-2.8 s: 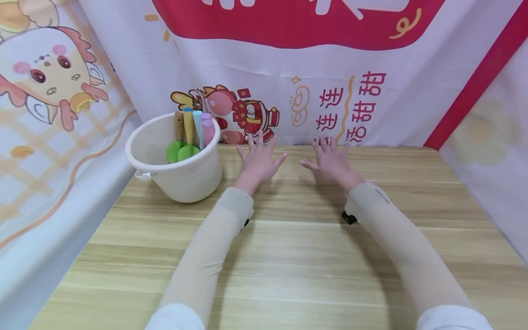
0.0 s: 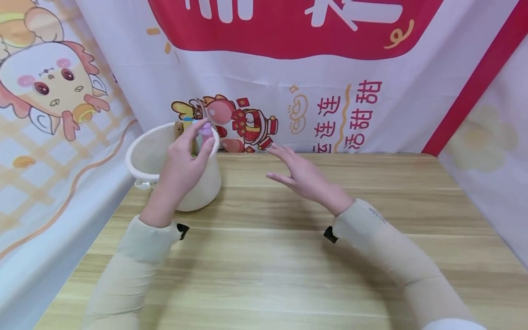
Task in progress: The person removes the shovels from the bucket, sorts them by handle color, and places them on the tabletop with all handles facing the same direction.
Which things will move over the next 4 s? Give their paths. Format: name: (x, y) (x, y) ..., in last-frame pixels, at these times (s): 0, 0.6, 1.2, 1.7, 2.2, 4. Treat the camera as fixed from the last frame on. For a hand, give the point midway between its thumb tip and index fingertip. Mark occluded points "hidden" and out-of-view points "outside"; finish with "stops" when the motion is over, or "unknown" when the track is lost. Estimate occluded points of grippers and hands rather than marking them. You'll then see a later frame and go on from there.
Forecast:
left hand: (207, 128) (151, 116) (130, 123) (109, 132) (107, 143) (128, 150)
right hand: (263, 161) (255, 156) (245, 154) (236, 156) (223, 157) (213, 151)

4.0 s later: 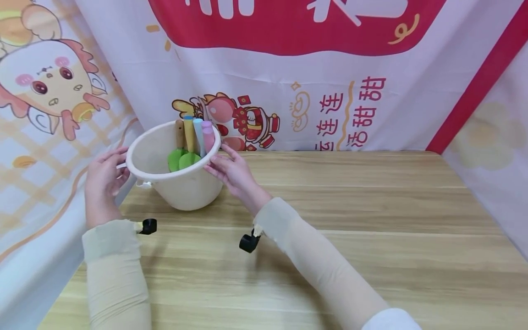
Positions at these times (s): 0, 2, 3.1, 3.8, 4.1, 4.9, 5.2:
white plastic bucket: (179, 171) (191, 174) (198, 176) (204, 177) (207, 176) (212, 177) (213, 177)
right hand: (214, 149) (227, 151) (236, 153) (243, 152) (246, 152) (251, 152) (252, 153)

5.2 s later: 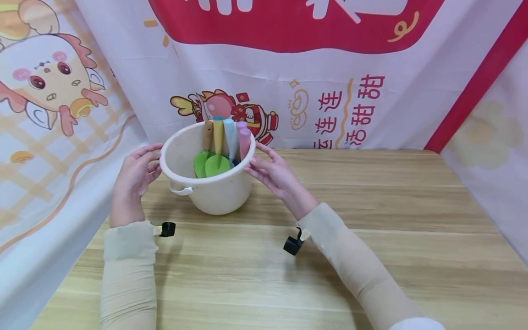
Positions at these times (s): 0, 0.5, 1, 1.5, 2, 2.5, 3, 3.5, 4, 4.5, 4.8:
white plastic bucket: (210, 174) (213, 174) (216, 174) (221, 174) (224, 175) (229, 175) (234, 175) (237, 176) (240, 176) (244, 177) (249, 177)
left hand: (160, 149) (163, 148) (168, 147) (173, 147) (175, 149) (181, 148) (185, 149) (189, 148) (194, 148) (198, 148) (201, 148)
right hand: (250, 151) (253, 151) (257, 152) (262, 152) (266, 152) (271, 152) (276, 152) (280, 153) (284, 154) (288, 155) (290, 155)

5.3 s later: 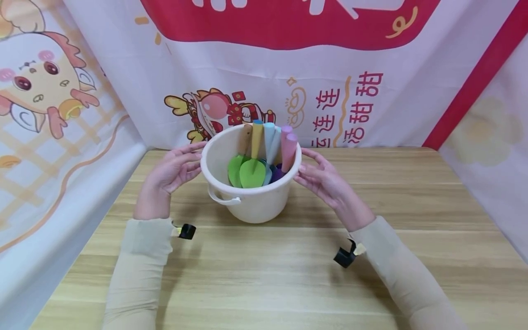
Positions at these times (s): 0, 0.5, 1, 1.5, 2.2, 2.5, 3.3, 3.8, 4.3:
left hand: (202, 150) (204, 151) (205, 152) (207, 152) (209, 152) (208, 152) (211, 152) (215, 150) (219, 155)
right hand: (295, 157) (298, 160) (300, 161) (302, 161) (305, 162) (307, 163) (319, 156) (324, 144) (317, 137)

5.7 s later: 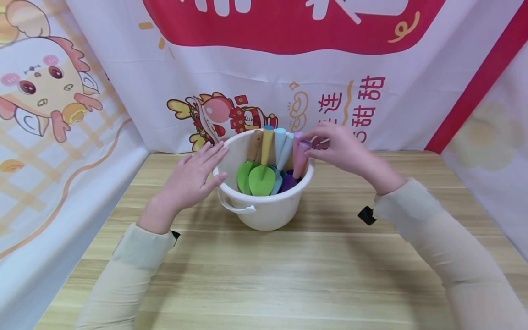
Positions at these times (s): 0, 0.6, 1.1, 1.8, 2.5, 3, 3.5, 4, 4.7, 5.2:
purple shovel with pink handle: (297, 172) (294, 173) (296, 171) (298, 164) (306, 151) (310, 145) (314, 136) (322, 125) (335, 114) (349, 107)
right hand: (298, 148) (292, 151) (291, 147) (302, 126) (315, 110) (327, 102) (336, 91) (358, 79) (385, 69) (407, 69)

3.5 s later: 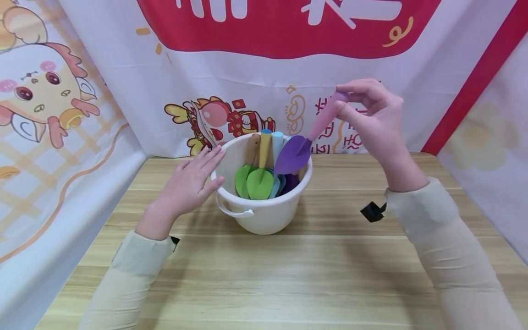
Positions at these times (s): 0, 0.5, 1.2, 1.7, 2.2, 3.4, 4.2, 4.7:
purple shovel with pink handle: (310, 139) (318, 128) (331, 117) (345, 111) (360, 107) (370, 130) (358, 148) (354, 153)
right hand: (332, 95) (353, 83) (379, 73) (401, 73) (416, 81) (418, 116) (398, 135) (390, 143)

